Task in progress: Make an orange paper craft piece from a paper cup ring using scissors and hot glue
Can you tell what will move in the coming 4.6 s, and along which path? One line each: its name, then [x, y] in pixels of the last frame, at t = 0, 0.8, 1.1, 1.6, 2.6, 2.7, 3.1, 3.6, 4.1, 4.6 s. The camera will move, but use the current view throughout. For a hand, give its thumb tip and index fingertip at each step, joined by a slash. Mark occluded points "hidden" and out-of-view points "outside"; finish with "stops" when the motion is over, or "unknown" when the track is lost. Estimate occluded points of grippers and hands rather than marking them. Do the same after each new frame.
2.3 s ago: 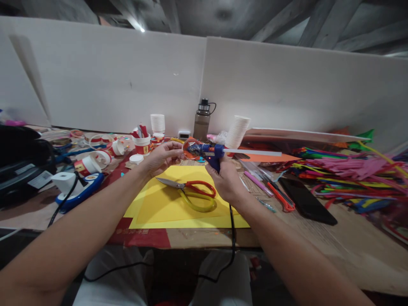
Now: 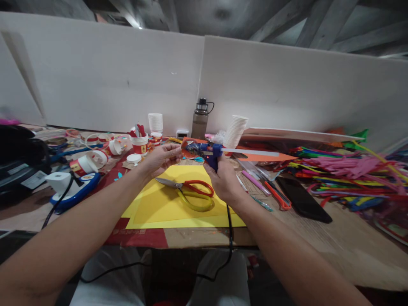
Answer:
left hand: [182, 149]/[182, 150] [183, 149]/[184, 149] [185, 152]/[186, 146] [183, 150]/[184, 147] [185, 152]/[184, 148] [186, 153]/[185, 149] [187, 156]/[187, 149] [182, 147]/[183, 149] stops

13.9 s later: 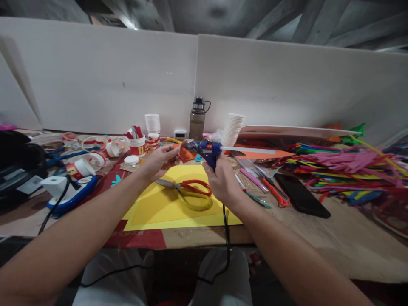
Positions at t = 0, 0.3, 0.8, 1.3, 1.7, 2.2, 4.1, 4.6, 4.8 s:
orange paper cup ring piece: [187, 151] [186, 151] [186, 152] [185, 151] [187, 152] [188, 151] [172, 142] [174, 142] [170, 138]
blue hot glue gun: [210, 150] [211, 150] [211, 150] [209, 151] [212, 150] [214, 149] [227, 150] [228, 156] [229, 157]
left hand: [180, 149]/[178, 152] [180, 148]/[178, 151] [180, 149]/[179, 150] [180, 148]/[179, 150] [180, 149]/[178, 151] [182, 150]/[179, 151] [167, 143]/[165, 142] [170, 142]/[165, 143] [165, 139]/[161, 141]
right hand: [205, 161]/[205, 151] [205, 161]/[205, 150] [205, 161]/[205, 150] [203, 162]/[202, 154] [206, 160]/[205, 148] [208, 158]/[208, 146] [223, 158]/[222, 155] [224, 162]/[227, 163] [224, 162]/[229, 164]

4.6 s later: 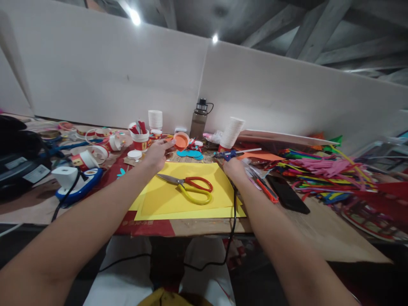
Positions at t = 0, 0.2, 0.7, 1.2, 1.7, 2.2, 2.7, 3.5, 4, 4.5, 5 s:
orange paper cup ring piece: [181, 140] [178, 136] [166, 120] [181, 136] [170, 129] [176, 136] [192, 157] [196, 159] [198, 162] [196, 169] [198, 168]
blue hot glue gun: [228, 156] [228, 157] [229, 166] [232, 163] stops
red and yellow scissors: [187, 185] [187, 185] [187, 185] [187, 185] [184, 185] [204, 163] [219, 154] [221, 158] [216, 159] [212, 162] [212, 161]
left hand: [178, 141]/[172, 141] [173, 137]/[168, 138] [159, 124]/[157, 126] [176, 138]/[171, 133] [165, 129]/[159, 128] [171, 135]/[168, 133] [189, 155]/[187, 151] [191, 155]/[189, 155] [194, 158]/[194, 157] [196, 163]/[193, 163] [197, 161]/[195, 161]
right hand: [223, 161]/[225, 163] [223, 162]/[227, 164] [229, 156]/[231, 161] [209, 161]/[206, 161] [192, 191]/[188, 182] [205, 174]/[204, 163] [211, 159]/[217, 152] [213, 156]/[213, 148] [208, 160]/[209, 151] [202, 165]/[204, 159] [205, 164]/[205, 157]

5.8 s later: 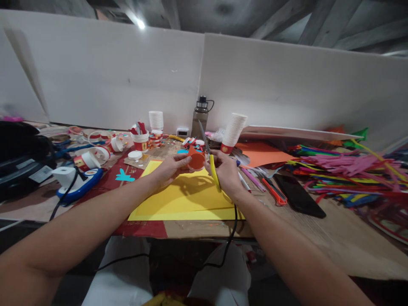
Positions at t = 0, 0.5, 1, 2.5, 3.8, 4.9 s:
orange paper cup ring piece: [196, 159] [184, 147] [184, 146] [196, 158] [194, 165] [196, 163]
red and yellow scissors: [210, 159] [210, 161] [208, 167] [210, 163] [209, 168] [213, 164]
left hand: [193, 158]/[195, 158] [177, 140]/[183, 139] [176, 139]/[182, 138] [191, 155]/[197, 153] [183, 150]/[194, 158] [190, 153]/[195, 158]
right hand: [202, 162]/[206, 152] [199, 160]/[202, 153] [197, 165]/[199, 164] [198, 165]/[200, 151] [198, 166]/[199, 158] [200, 166]/[203, 158]

